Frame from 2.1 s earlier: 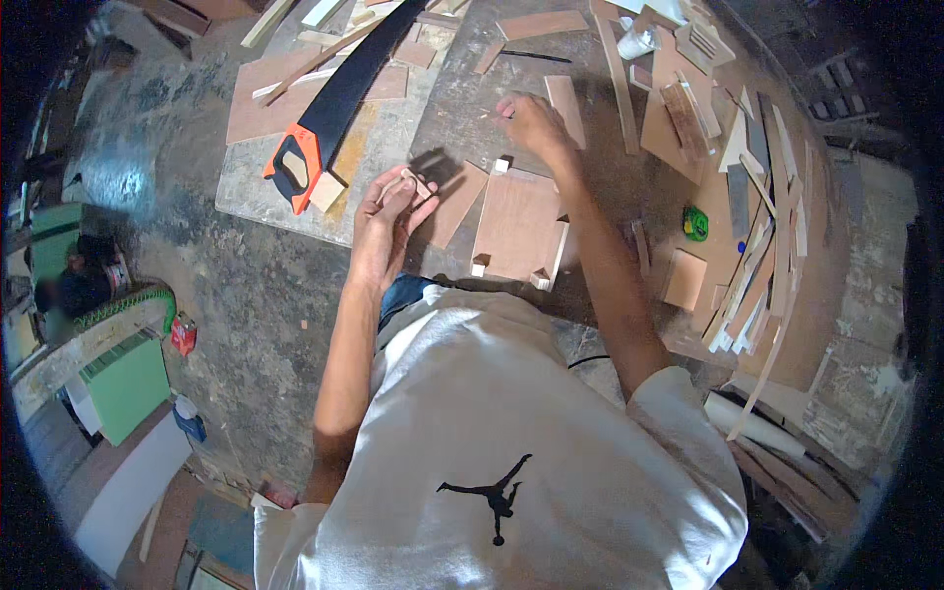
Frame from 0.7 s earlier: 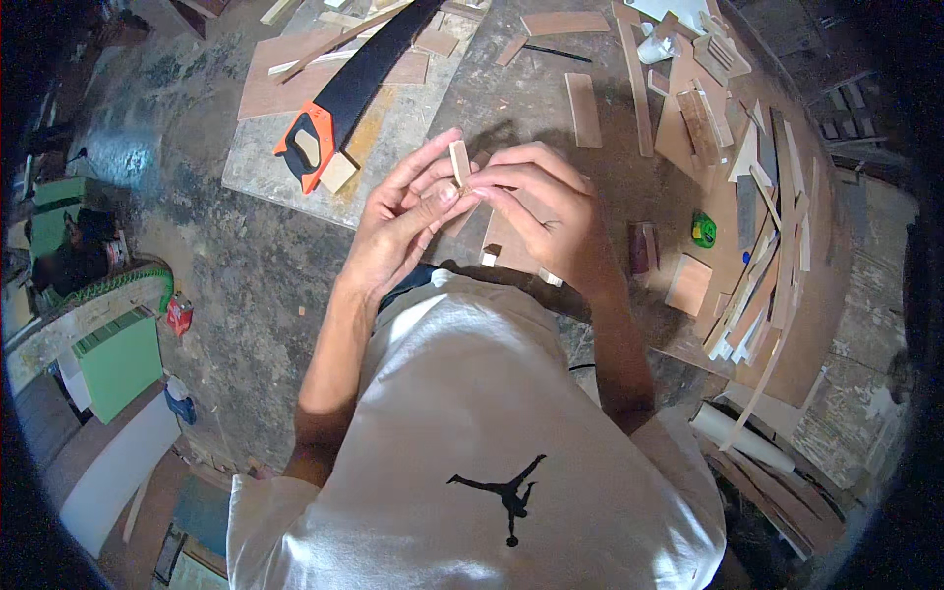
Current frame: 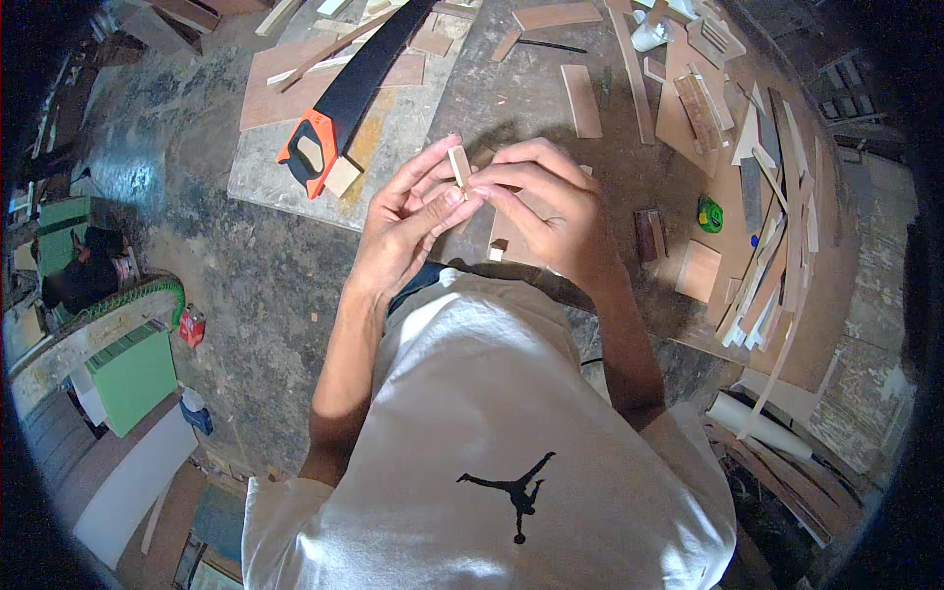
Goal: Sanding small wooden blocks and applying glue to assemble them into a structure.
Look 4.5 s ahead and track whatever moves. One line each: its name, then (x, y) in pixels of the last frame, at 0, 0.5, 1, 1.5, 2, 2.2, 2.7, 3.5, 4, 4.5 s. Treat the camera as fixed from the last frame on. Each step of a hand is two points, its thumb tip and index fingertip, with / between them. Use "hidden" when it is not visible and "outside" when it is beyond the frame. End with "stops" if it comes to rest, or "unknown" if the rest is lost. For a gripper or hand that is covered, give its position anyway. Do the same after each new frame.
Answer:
short flat wooden strip: (459, 164) (451, 170) (441, 178) (444, 182) (426, 170) (440, 170) (456, 178) (485, 182) (486, 181) (465, 181)
tiny wooden block: (466, 190) (458, 194) (447, 201) (449, 205) (432, 191) (446, 191) (462, 202) (489, 217) (492, 219) (469, 214)
tiny wooden block: hidden hidden hidden hidden hidden hidden hidden (489, 204) (491, 205) (469, 199)
left hand: (455, 196)/(451, 140) (445, 198)/(447, 144) (431, 205)/(435, 149) (435, 209)/(437, 152) (419, 198)/(419, 145) (431, 198)/(433, 145) (444, 210)/(447, 149) (471, 217)/(480, 157) (471, 220)/(483, 158) (452, 218)/(462, 156)
right hand: (491, 193)/(488, 178) (489, 200)/(478, 174) (492, 210)/(484, 186) (485, 214)/(477, 194) (512, 96)/(506, 91) (505, 97)/(501, 92) (495, 116)/(492, 99) (523, 205)/(506, 192) (529, 207)/(506, 193) (523, 98)/(520, 90)

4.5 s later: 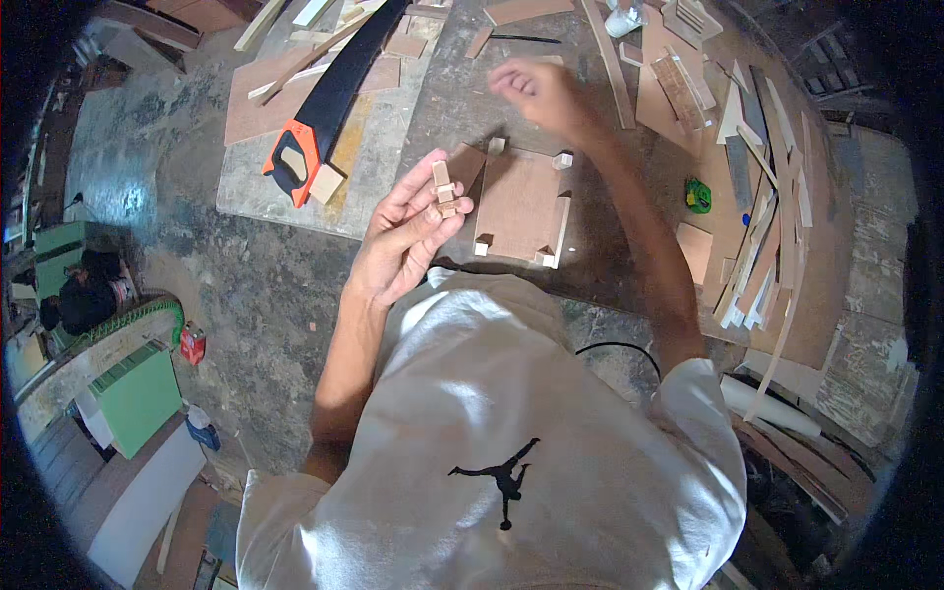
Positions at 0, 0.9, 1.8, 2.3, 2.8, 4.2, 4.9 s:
short flat wooden strip: (441, 177) (429, 175) (457, 180) (455, 182) hidden (446, 119) (445, 134)
tiny wooden block: (447, 209) (437, 208) (465, 225) (464, 225) hidden hidden hidden
tiny wooden block: (445, 195) (434, 193) (462, 209) (461, 208) hidden hidden hidden
left hand: (430, 214)/(437, 152) (417, 212)/(421, 153) (444, 229)/(453, 158) (443, 230)/(452, 160) unknown
right hand: (498, 92)/(494, 84) (468, 93)/(461, 90) (489, 192)/(477, 175) (484, 188)/(472, 175) (543, 109)/(540, 105) outside (651, 3)/(655, 8)

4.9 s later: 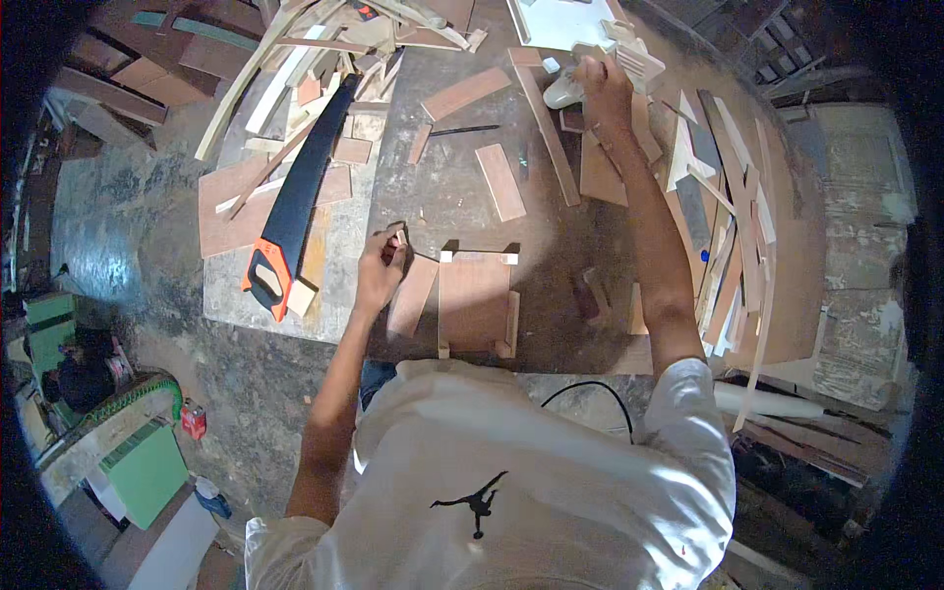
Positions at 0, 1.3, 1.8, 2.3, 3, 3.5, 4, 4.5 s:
white glue jar: (565, 90) (514, 120) (519, 124) (465, 140) (458, 144) stops
glue-tipped wooden stick: (584, 65) (580, 65) (571, 119) (531, 159) (325, 285) (351, 326) (372, 318) (401, 293)
left hand: (400, 246)/(398, 226) (514, 141)/(503, 111) (529, 146)/(511, 109) (474, 167)/(458, 122) (381, 300)/(388, 286) (363, 331)/(366, 317) (371, 329)/(372, 316) (400, 320)/(407, 312)
right hand: (584, 63)/(589, 67) (586, 74)/(590, 73) (618, 153)/(619, 149) (568, 210)/(567, 203) (399, 309)/(395, 294) (407, 287)/(375, 267) (423, 293)/(384, 286) (458, 265)/(423, 255)

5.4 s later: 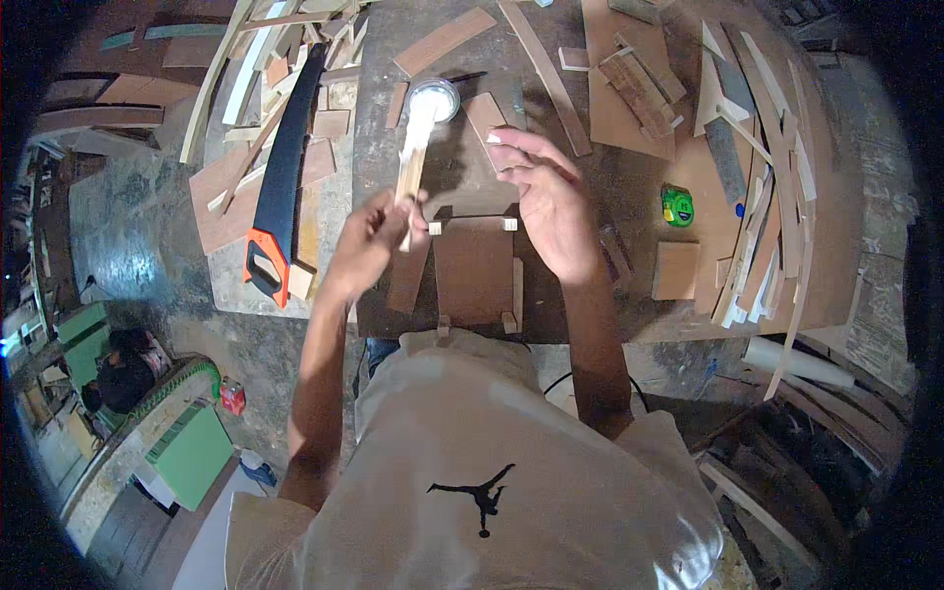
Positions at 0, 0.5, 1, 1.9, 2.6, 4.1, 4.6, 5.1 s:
tiny wooden block: hidden hidden hidden (355, 263) (355, 340) (366, 327) (367, 321) (369, 315)
glue-tipped wooden stick: (415, 162) (423, 114) (417, 130) stops
left hand: (411, 203)/(426, 203) (416, 143)/(430, 150) (392, 195)/(396, 182) (343, 275)/(352, 261) (352, 362)/(328, 318) (359, 351)/(342, 318) (361, 346)/(343, 311) (362, 338)/(346, 305)
right hand: (523, 168)/(498, 140) (534, 180)/(507, 154) (533, 182)/(510, 153) (427, 308)/(388, 272) (412, 365)/(357, 347) (436, 342)/(374, 331) (429, 347)/(372, 335) (437, 318)/(382, 308)

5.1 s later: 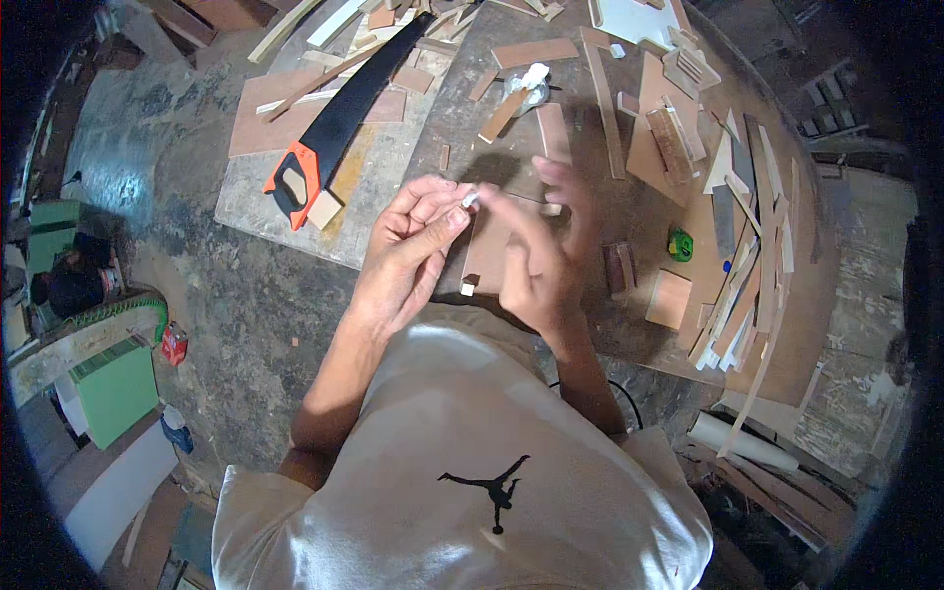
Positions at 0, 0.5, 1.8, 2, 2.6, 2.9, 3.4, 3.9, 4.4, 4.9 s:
tiny wooden block: (469, 199) (449, 202) (433, 175) hidden hidden hidden hidden hidden hidden hidden
left hand: (451, 220)/(447, 185) (434, 220)/(430, 196) (425, 179)/(415, 168) (442, 173)/(423, 159) (448, 175)/(426, 154) (448, 175)/(428, 153) (452, 176)/(430, 156) (451, 179)/(433, 159) (440, 180)/(428, 152) (446, 184)/(441, 144)
right hand: (523, 228)/(491, 192) (536, 113)/(543, 101) (524, 192)/(540, 171) (532, 201)/(543, 183) (540, 189)/(547, 171) (539, 183)/(544, 165) (534, 185)/(537, 169) (512, 183)/(494, 163) (501, 168)/(486, 160) (476, 171)/(474, 151)

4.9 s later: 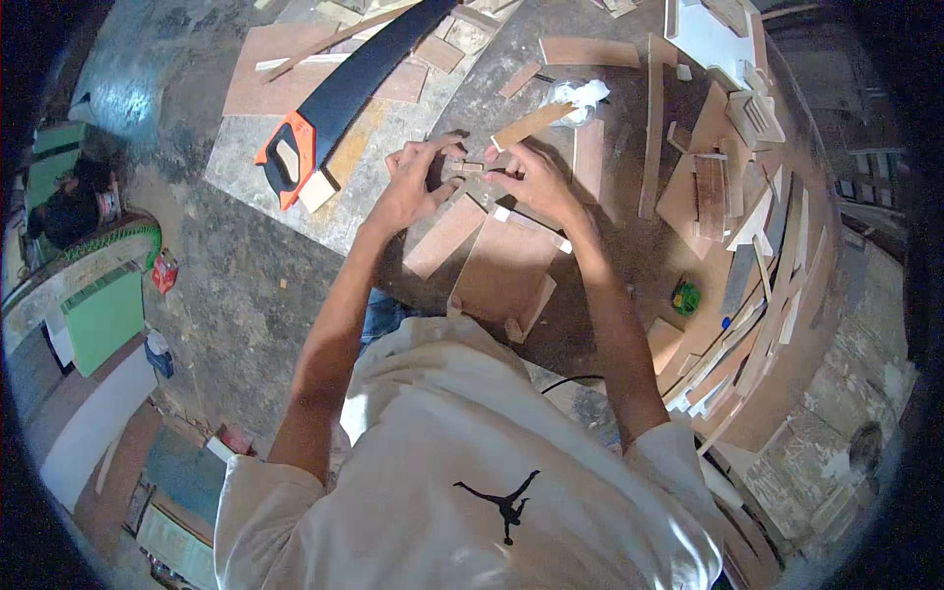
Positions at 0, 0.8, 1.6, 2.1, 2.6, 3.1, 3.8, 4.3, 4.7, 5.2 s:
left hand: (455, 187)/(457, 142) (459, 182)/(455, 144) (455, 182)/(454, 146) (456, 182)/(455, 145) (457, 184)/(453, 148) (456, 186)/(454, 147) (454, 184)/(453, 147) (458, 152)/(457, 136) (486, 164)/(487, 141) (468, 122)/(469, 115)
right hand: (491, 178)/(493, 155) (482, 175)/(484, 158) (483, 176)/(485, 157) (479, 175)/(482, 157) (479, 176)/(482, 157) (483, 177)/(484, 158) (482, 176)/(483, 160) (524, 181)/(522, 166) (585, 140)/(586, 125) (601, 130)/(604, 97)

